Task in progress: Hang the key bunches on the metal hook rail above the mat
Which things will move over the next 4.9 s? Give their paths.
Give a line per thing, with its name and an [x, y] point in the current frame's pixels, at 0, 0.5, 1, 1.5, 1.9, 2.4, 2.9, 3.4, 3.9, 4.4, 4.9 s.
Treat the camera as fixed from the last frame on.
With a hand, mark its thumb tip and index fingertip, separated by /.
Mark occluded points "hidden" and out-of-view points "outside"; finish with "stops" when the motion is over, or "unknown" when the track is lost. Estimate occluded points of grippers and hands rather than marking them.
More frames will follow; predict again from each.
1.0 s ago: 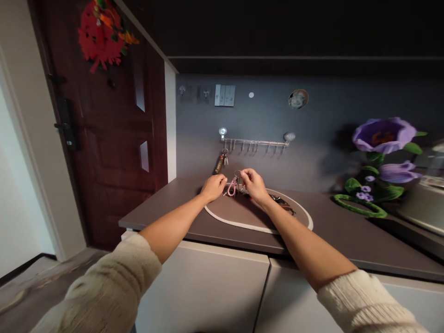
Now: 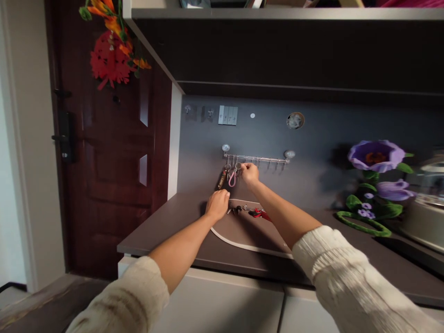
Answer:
left hand: [228, 193]/[228, 199] [228, 193]/[229, 199] [228, 193]/[229, 199] [228, 193]/[228, 199] [227, 194]/[228, 199] [231, 198]/[232, 201] [231, 203]/[232, 204] [232, 204]/[233, 205] [232, 203]/[233, 204] [235, 198]/[236, 202] [232, 195]/[234, 199]

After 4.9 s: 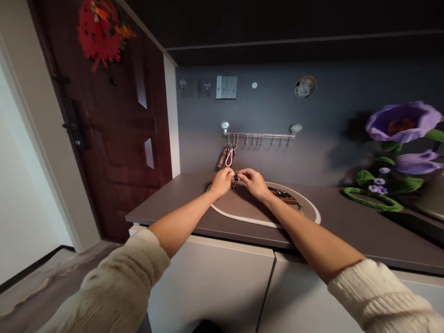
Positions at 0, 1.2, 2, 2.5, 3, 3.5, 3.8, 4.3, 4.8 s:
small black-headed key: [236, 179] [243, 156] [239, 145] [239, 151] stops
left hand: [232, 173]/[234, 177] [229, 172]/[231, 177] [229, 172]/[230, 177] [228, 172]/[229, 176] [225, 172]/[228, 175] [228, 177]/[230, 178] [228, 181]/[231, 177] stops
right hand: [238, 174]/[237, 174] [243, 152]/[244, 156] [241, 141]/[239, 143] [242, 145]/[241, 146] [245, 148]/[243, 150] [246, 170]/[244, 170] [242, 184]/[239, 185] stops

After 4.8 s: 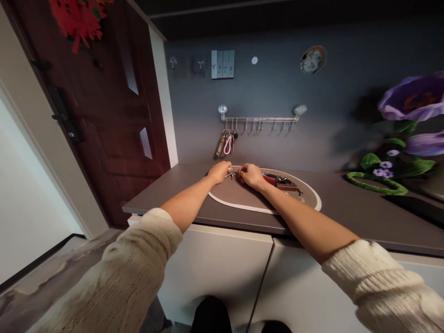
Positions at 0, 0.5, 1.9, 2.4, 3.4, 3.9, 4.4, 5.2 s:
silver key bunch: [233, 174] [233, 172] [236, 167] [245, 159] hidden hidden hidden [246, 141]
left hand: [229, 169]/[230, 171] [230, 164]/[232, 167] [234, 158]/[237, 161] [234, 160]/[237, 163] [234, 165]/[237, 169] [234, 165]/[237, 169] [233, 167]/[236, 170] [241, 167]/[247, 165]
right hand: [241, 172]/[237, 174] [239, 170]/[237, 170] [238, 161]/[240, 164] [249, 152]/[249, 155] unknown

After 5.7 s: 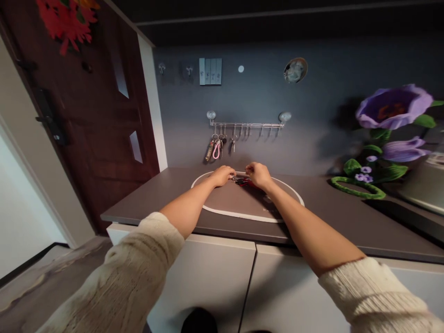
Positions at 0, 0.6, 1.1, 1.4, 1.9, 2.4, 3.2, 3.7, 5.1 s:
long silver key on ring: [235, 178] [237, 174] [237, 172] [237, 170] [241, 169] [246, 148] [242, 143] hidden [239, 144]
left hand: [232, 176]/[236, 177] [232, 172]/[235, 173] [235, 165]/[236, 165] [236, 164]/[237, 164] [238, 164]/[240, 165] [234, 170]/[236, 174] [235, 172]/[236, 175] [234, 172]/[236, 174] [233, 177]/[235, 179]
right hand: [248, 170]/[244, 170] [246, 172]/[243, 172] [242, 168]/[240, 169] [241, 165]/[240, 167] [244, 165]/[244, 168] [250, 144]/[249, 145] [244, 137]/[242, 138] unknown

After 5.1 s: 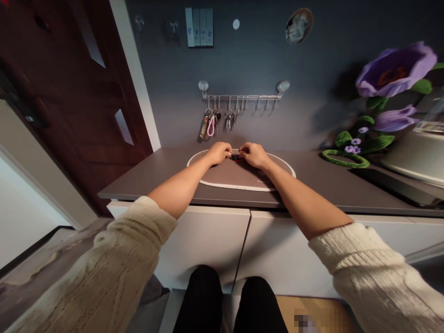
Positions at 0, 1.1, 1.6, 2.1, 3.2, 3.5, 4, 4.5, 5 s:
key bunch with black fob: [235, 156] [234, 149] [239, 145] [246, 137] [244, 117] stops
left hand: [230, 154]/[232, 155] [233, 142]/[235, 143] [236, 141]/[237, 141] [236, 150]/[238, 152] [238, 154]/[238, 157] [236, 153]/[238, 155] [239, 156]/[240, 157] [239, 162]/[240, 161] [237, 156]/[238, 158]
right hand: [242, 153]/[238, 152] [238, 144]/[236, 145] [241, 142]/[240, 143] [247, 132]/[249, 135] [247, 112]/[245, 111] [246, 114]/[244, 113] [253, 123]/[251, 121] [251, 137]/[250, 136] [248, 146]/[245, 146]

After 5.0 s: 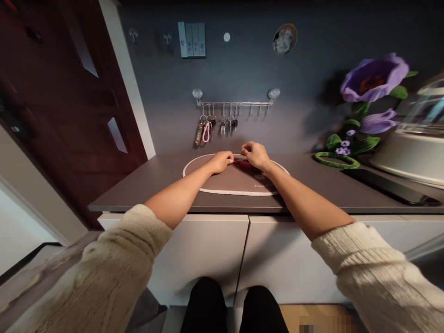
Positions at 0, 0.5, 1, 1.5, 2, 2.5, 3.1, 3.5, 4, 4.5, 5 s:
key bunch with red clip: [239, 162] [233, 158] [234, 156] [233, 151] [234, 148] [244, 143] [253, 126] [246, 123] [243, 123] [244, 128] [243, 128]
left hand: [232, 161]/[233, 163] [230, 153]/[232, 155] [231, 147]/[232, 146] [231, 144]/[233, 141] [229, 142]/[230, 139] [232, 155]/[233, 157] [234, 158]/[233, 161] stops
right hand: [243, 151]/[240, 151] [239, 153]/[237, 152] [236, 153]/[232, 151] [232, 153]/[230, 149] [232, 147]/[233, 152] [242, 138]/[241, 141] [253, 121]/[251, 122] [246, 118]/[244, 118] [241, 119]/[241, 119] [243, 124]/[241, 124] [240, 127]/[240, 128]

